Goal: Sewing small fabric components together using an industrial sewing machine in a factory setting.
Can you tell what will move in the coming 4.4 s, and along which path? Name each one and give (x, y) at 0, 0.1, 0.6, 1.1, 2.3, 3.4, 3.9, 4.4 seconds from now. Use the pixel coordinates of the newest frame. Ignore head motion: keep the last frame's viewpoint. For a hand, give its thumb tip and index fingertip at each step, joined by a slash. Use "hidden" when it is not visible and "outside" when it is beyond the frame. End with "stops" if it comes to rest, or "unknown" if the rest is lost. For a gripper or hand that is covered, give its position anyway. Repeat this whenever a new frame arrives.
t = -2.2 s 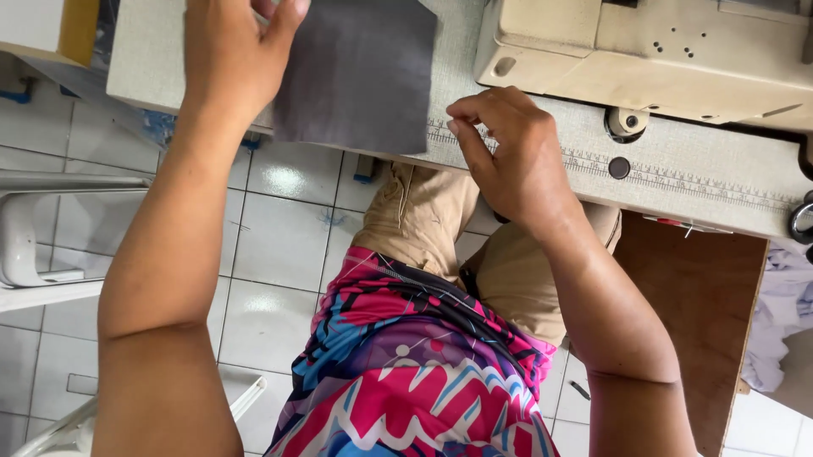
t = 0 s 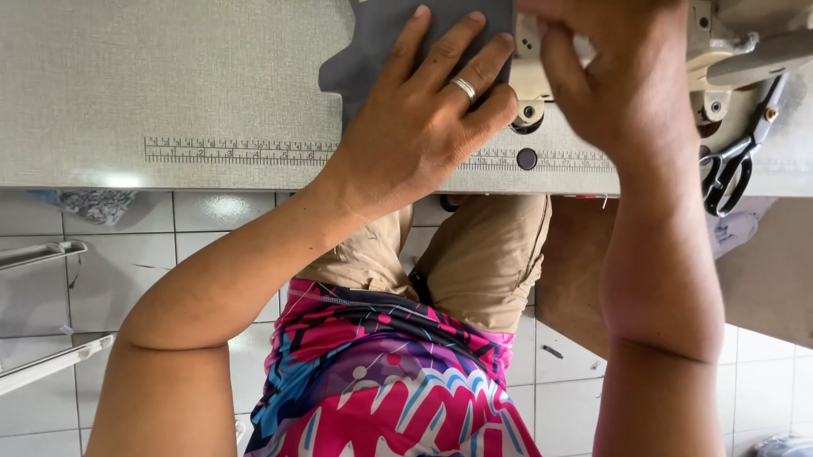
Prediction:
gray fabric piece: (387, 51) (382, 50) (375, 36) (379, 25) (293, 85) hidden (488, 128) (482, 106)
left hand: (498, 95)/(494, 96) (502, 93)/(499, 89) (477, 87)/(502, 77) (476, 81)/(495, 70) (457, 130)/(426, 149) unknown

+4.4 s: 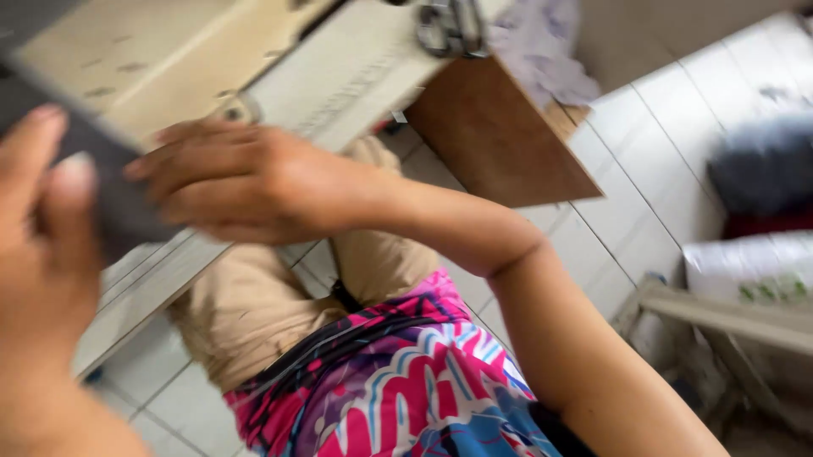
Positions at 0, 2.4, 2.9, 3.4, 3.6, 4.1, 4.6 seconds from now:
gray fabric piece: (102, 184) hidden outside outside outside hidden hidden
right hand: (197, 230)/(166, 216) (80, 178)/(34, 57) (130, 240)/(116, 168) (108, 360)/(75, 312) (104, 340)/(87, 305) (22, 371)/(25, 350) (38, 344)/(38, 329)

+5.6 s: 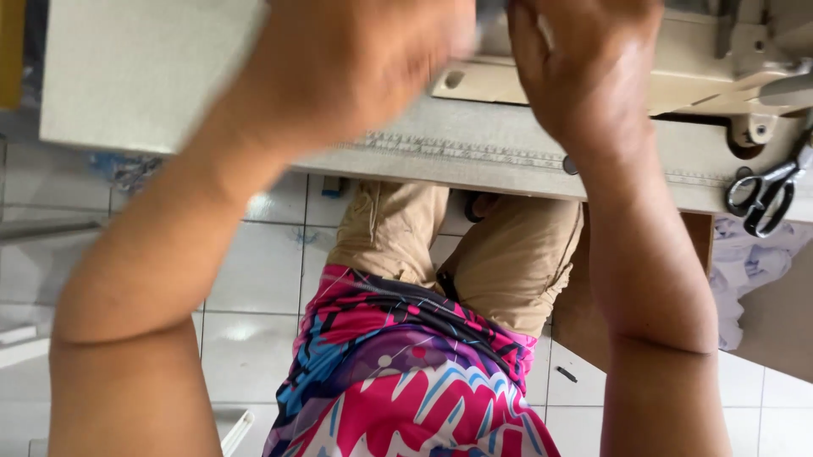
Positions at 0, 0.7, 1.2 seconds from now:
gray fabric piece: (489, 15) (457, 40) (452, 36)
left hand: (461, 26)/(440, 43) (554, 84)/(553, 91) (545, 76)/(566, 69)
right hand: outside/(553, 37) (622, 43)/(582, 12) (622, 45)/outside

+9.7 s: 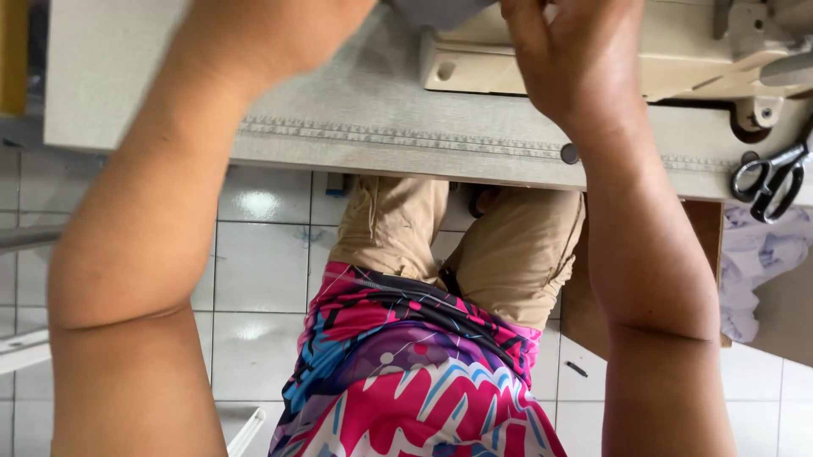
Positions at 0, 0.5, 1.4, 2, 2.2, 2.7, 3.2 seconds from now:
gray fabric piece: (367, 107) (417, 61) (451, 41) (450, 42) (513, 10) (520, 32) (535, 47)

